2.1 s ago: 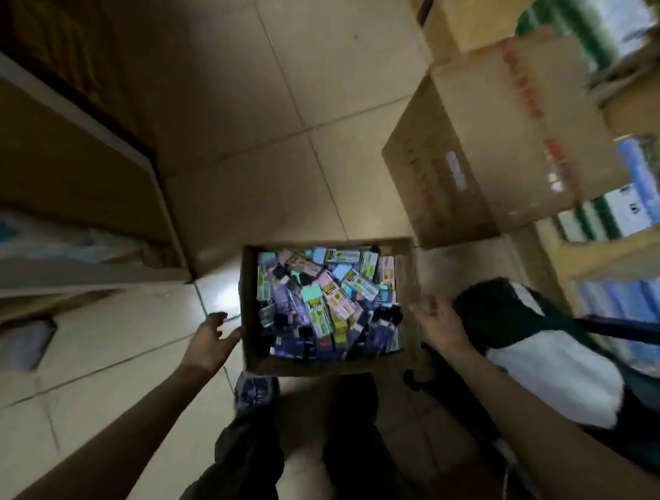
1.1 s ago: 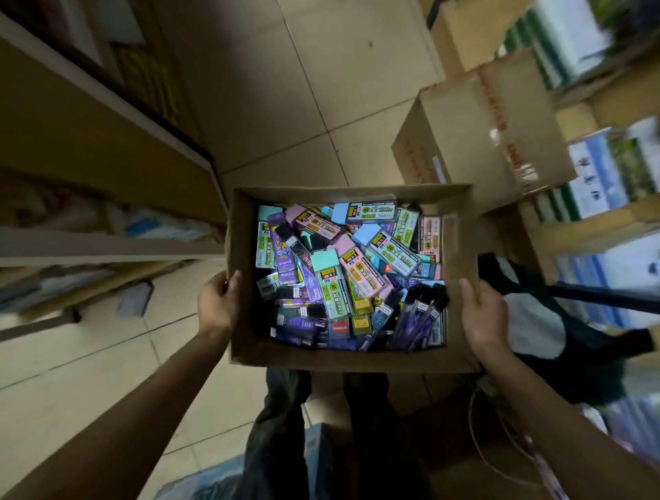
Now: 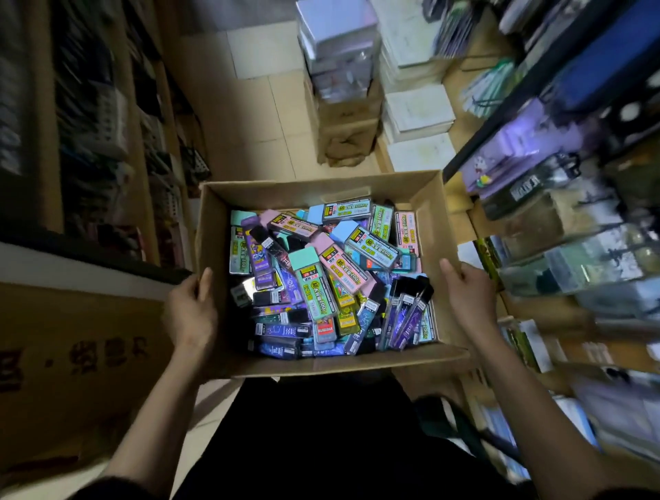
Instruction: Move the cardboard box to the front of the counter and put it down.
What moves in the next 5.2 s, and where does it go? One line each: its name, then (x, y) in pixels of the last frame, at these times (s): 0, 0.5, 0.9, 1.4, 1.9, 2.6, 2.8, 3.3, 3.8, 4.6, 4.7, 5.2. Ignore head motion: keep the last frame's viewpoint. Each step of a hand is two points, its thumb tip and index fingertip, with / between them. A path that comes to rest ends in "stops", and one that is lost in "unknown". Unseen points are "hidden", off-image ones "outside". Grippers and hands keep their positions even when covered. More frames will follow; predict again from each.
open cardboard box of stationery: (330, 276) (305, 87) outside outside outside outside outside outside outside outside outside outside
left hand: (204, 268)/(212, 292) (193, 84)/(201, 112) outside outside outside outside outside outside outside outside outside outside
right hand: (445, 259)/(452, 286) (394, 62)/(403, 71) outside outside outside outside outside outside outside outside outside outside

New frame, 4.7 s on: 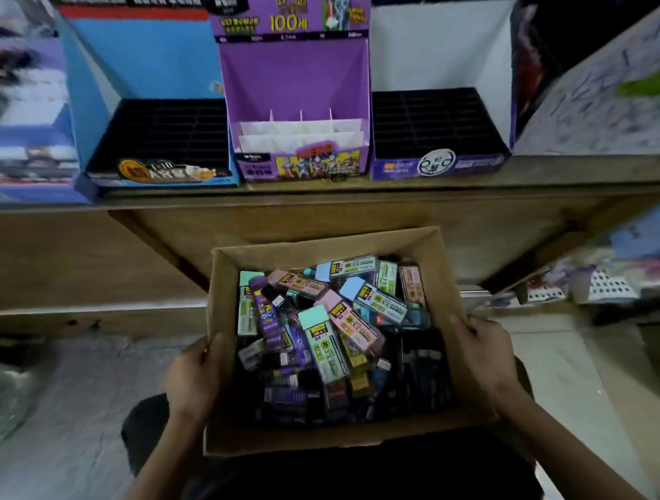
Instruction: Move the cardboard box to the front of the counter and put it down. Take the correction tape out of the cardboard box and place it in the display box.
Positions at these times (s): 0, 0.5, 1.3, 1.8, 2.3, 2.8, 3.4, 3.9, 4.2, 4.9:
open cardboard box of stationery: (340, 340) (357, 369) (359, 290) stops
wide case with light blue cap: (374, 299) (374, 299) (374, 299) (348, 303) (340, 301) (342, 295) (354, 232) (419, 27) (389, 54) (385, 67)
wide case with pink cap: (350, 320) (350, 320) (350, 320) (338, 314) (336, 313) (321, 287) (315, 235) (319, 153) (315, 161) (317, 167)
wide case with mint green cap: (323, 343) (323, 343) (323, 343) (297, 335) (293, 338) (314, 284) (291, 203) (290, 93) (285, 96) (292, 104)
left hand: (220, 334)/(222, 361) (232, 326)/(230, 344) (342, 333)/(307, 331) (298, 324)/(294, 319) (301, 322)/(292, 314) (325, 287)/(335, 283) (310, 209)/(316, 196) (312, 117)/(319, 107) (308, 129)/(316, 117) (311, 137)/(319, 129)
right hand: (452, 314)/(458, 344) (449, 310)/(458, 338) (366, 305)/(371, 288) (351, 320)/(358, 302) (338, 327)/(345, 302) (336, 313)/(343, 294) (369, 221)/(364, 214) (434, 16)/outside (401, 46)/(399, 26) (397, 63)/(396, 54)

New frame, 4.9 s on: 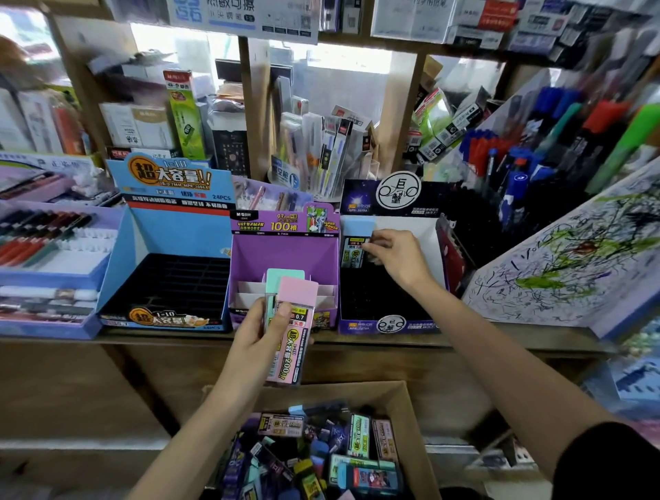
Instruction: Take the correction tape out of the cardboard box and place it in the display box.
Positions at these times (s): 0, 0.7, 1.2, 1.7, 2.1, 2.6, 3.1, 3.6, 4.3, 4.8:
wide case with light blue cap: (356, 245) (358, 243) (358, 243) (358, 243) (358, 243) (358, 243) (358, 243) (358, 243) (357, 223) (290, 229)
wide case with pink cap: (292, 330) (357, 309) (397, 239) (384, 243) (387, 244) (392, 239) (385, 242) (369, 241) (377, 216) (324, 209)
wide case with mint green cap: (274, 296) (332, 285) (310, 321) (316, 324) (348, 308) (380, 299) (356, 306) (358, 310) (358, 307) (197, 267)
left hand: (288, 310)/(297, 299) (340, 289)/(348, 284) (306, 300)/(323, 301) (312, 305)/(325, 308) (345, 288)/(362, 293) (381, 280)/(387, 285) (356, 284)/(361, 292) (357, 294)/(362, 300) (357, 287)/(358, 297) (194, 245)/(209, 251)
right hand: (363, 246)/(363, 239) (371, 286)/(367, 285) (405, 233)/(401, 222) (391, 237)/(388, 229) (395, 229)/(391, 257) (413, 248)/(404, 250) (388, 246)/(393, 244) (374, 247)/(378, 242) (374, 227)/(371, 213) (321, 223)/(317, 204)

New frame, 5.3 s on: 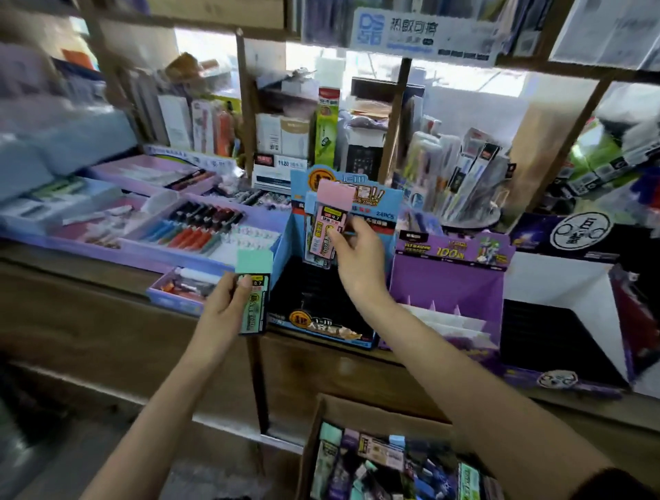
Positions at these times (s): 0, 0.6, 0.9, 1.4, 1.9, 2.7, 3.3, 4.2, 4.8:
wide case with light blue cap: (312, 232) (297, 240) (301, 240) (308, 241) stops
wide case with pink cap: (329, 220) (316, 234) (321, 236) (340, 243) stops
wide case with mint green cap: (252, 291) (260, 294) (259, 294) (260, 294) (273, 285) (362, 248) (366, 251) (372, 251) (372, 251)
purple cartoon display box: (445, 294) (445, 294) (445, 294) (445, 294) (445, 294) (445, 294) (445, 294) (445, 294) (458, 287)
left hand: (250, 276)/(256, 291) (255, 279)/(261, 291) (256, 277)/(264, 290) (256, 278)/(259, 293) (272, 270)/(277, 286) (332, 327)/(324, 298) (331, 327)/(323, 298) (355, 338)/(338, 310) (448, 350)/(444, 312)
right hand: (330, 227)/(332, 217) (317, 240)/(316, 232) (319, 245)/(325, 252) (342, 252)/(343, 247) (324, 239)/(327, 253) (371, 238)/(368, 224) (381, 238)/(387, 225) (509, 360)/(520, 357) (507, 362)/(521, 346)

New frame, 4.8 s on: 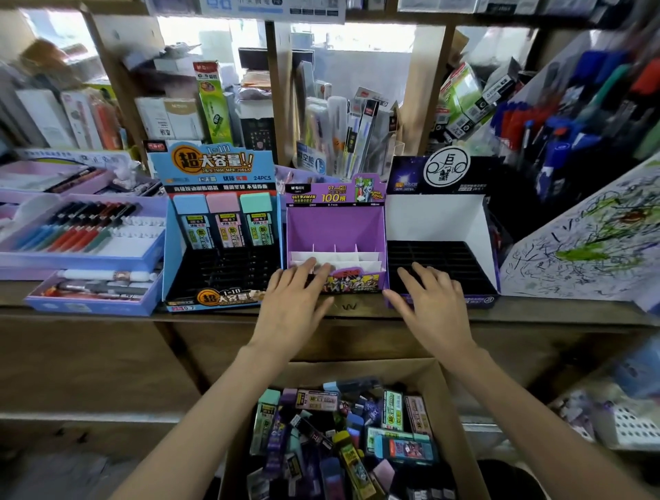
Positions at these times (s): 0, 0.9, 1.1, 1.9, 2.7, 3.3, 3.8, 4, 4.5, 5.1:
slim teal case with cartoon label: (405, 448) (405, 448) (389, 444) (387, 416) (357, 427) (370, 411) (382, 299) (355, 226) (301, 227) (298, 234)
wide case with mint green cap: (392, 436) (392, 436) (392, 436) (375, 420) (339, 422) (335, 412) (296, 344) (262, 314) (246, 315) (246, 300)
slim purple case with cartoon label: hidden hidden hidden (294, 407) (321, 402) (306, 375) (271, 301) (238, 270) (225, 273) (222, 275)
thin black case with white label: hidden (311, 432) (312, 425) (302, 424) (318, 423) (302, 396) (264, 330) (233, 304) (222, 307) (221, 296)
left hand: (333, 294)/(328, 261) (327, 451)/(300, 417) (324, 439)/(309, 422) (313, 429)/(305, 432) (326, 413)/(329, 404) (325, 394)/(318, 377) (289, 330)/(284, 308) (260, 303)/(255, 284) (250, 304)/(246, 286) (248, 290)/(244, 273)
right hand: (387, 293)/(403, 277) (389, 454)/(394, 418) (386, 447)/(391, 422) (383, 430)/(388, 428) (340, 419)/(344, 411) (357, 392)/(355, 387) (381, 282)/(377, 271) (357, 218)/(360, 202) (304, 226)/(304, 217) (263, 308)/(266, 307)

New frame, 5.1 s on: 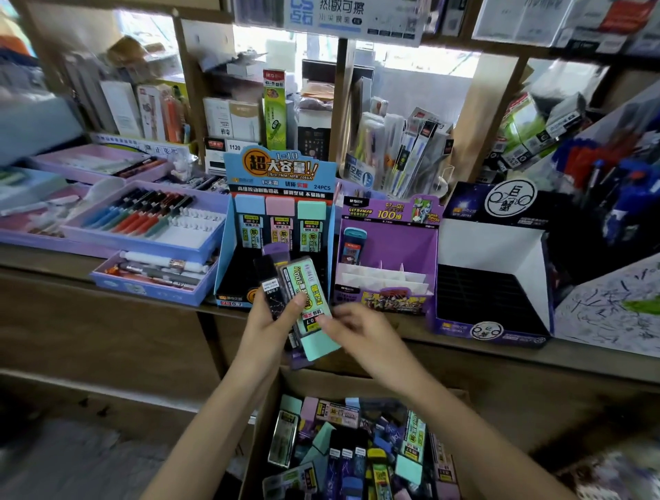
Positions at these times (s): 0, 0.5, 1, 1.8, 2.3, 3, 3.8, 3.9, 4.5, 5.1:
wide case with mint green cap: (310, 308) (308, 262) (304, 223) (309, 230) stops
slim purple case with cartoon label: (280, 278) (244, 290) (219, 307) (229, 309) (280, 310) (382, 237) (382, 251) stops
slim purple case with cartoon label: hidden (260, 331) (226, 343) (236, 348) (273, 357) (301, 338) (327, 334) (336, 335) (388, 233) (374, 256)
thin black case with white label: (275, 299) (236, 293) (212, 306) (222, 307) (267, 315) (291, 308) (312, 304) (323, 304) (305, 320) (312, 319)
left hand: (303, 296)/(298, 279) (261, 286)/(259, 272) (238, 305)/(238, 294) (247, 308)/(248, 296) (292, 315)/(295, 302) (315, 315)/(315, 303) (339, 310)/(337, 291) (351, 309)/(349, 287) (313, 311)/(312, 311) (317, 308)/(326, 306)
right hand: (317, 317)/(317, 316) (326, 275)/(323, 265) (304, 208)/(310, 196) (308, 208)/(309, 199) (284, 286)/(286, 276) (383, 229)/(388, 218) (363, 268)/(360, 271) (347, 292)/(345, 299) (404, 210)/(400, 208) (379, 248)/(381, 239)

